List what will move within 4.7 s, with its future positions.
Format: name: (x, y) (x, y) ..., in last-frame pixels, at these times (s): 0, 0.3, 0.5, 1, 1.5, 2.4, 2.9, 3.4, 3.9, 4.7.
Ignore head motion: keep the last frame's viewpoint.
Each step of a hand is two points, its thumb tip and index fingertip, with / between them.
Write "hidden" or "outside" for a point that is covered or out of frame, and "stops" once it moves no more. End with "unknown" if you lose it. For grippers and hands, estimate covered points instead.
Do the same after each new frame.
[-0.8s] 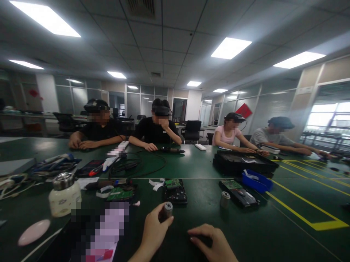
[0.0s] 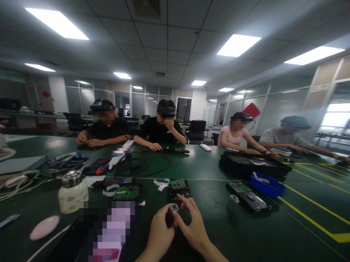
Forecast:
right hand: (176, 212)/(176, 197) (181, 207)/(178, 209) (177, 207)/(173, 200) (205, 242)/(201, 238) (189, 211)/(185, 210) (181, 199)/(179, 196) (205, 227)/(204, 224) (206, 234)/(203, 235) (175, 204)/(175, 206) (180, 197)/(178, 194)

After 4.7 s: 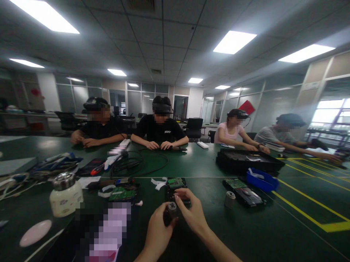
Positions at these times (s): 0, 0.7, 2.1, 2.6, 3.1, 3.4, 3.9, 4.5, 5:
right hand: (177, 196)/(176, 193) (215, 243)/(212, 237) (173, 204)/(171, 199) (208, 234)/(206, 232) (183, 207)/(181, 204) (171, 204)/(168, 204) (171, 202)/(172, 201) (173, 201)/(173, 195) (204, 228)/(201, 226)

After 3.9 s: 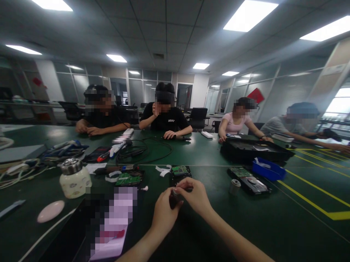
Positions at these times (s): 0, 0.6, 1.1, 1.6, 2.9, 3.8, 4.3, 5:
left hand: (180, 202)/(179, 190) (180, 202)/(180, 189) (180, 202)/(178, 190) (181, 202)/(178, 190) (180, 202)/(178, 190) (178, 205)/(180, 189) (178, 205)/(180, 190) (178, 190)/(181, 187)
right hand: (177, 188)/(178, 187) (179, 187)/(178, 182) (210, 213)/(207, 211) (209, 213)/(206, 210) (218, 214)/(214, 213) (179, 189)/(177, 188) (189, 184)/(188, 197) (179, 200)/(177, 189)

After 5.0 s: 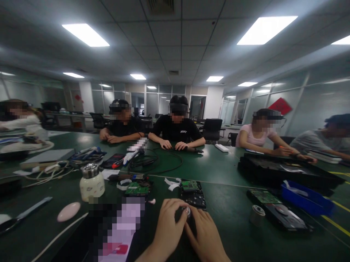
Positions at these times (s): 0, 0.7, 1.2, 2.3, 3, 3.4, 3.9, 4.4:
left hand: (185, 209)/(189, 206) (148, 217)/(161, 217) (145, 234)/(159, 221) (184, 210)/(192, 213) (183, 209)/(190, 209) (184, 208)/(189, 203) (183, 211)/(192, 202) (187, 213)/(191, 198)

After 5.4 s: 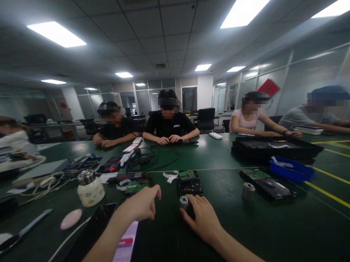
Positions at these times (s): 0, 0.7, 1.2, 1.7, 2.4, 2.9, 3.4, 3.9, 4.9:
left hand: (152, 220)/(161, 200) (157, 221)/(162, 210) (180, 195)/(188, 197) (181, 196)/(189, 197) (179, 198)/(192, 191) (181, 198)/(189, 190) (182, 199)/(191, 191) (186, 197)/(191, 191) (148, 231)/(158, 217)

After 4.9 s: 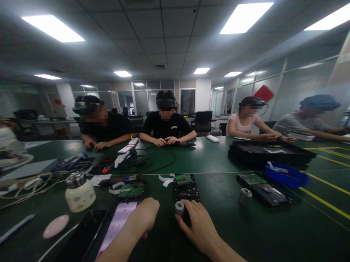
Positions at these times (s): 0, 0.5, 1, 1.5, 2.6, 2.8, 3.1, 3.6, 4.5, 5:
left hand: (140, 241)/(152, 225) (153, 218)/(161, 211) (173, 203)/(182, 207) (173, 202)/(183, 209) (180, 204)/(186, 195) (173, 200)/(177, 199) (151, 242)/(153, 243) (175, 204)/(173, 204) (184, 204)/(184, 200) (183, 203)/(180, 203)
right hand: (179, 215)/(179, 204) (179, 216)/(179, 204) (180, 216)/(178, 208) (180, 217)/(178, 207) (179, 215)/(178, 206) (178, 214)/(180, 208) (180, 213)/(184, 209) (182, 215)/(184, 212) (183, 216)/(183, 208) (182, 216)/(182, 207)

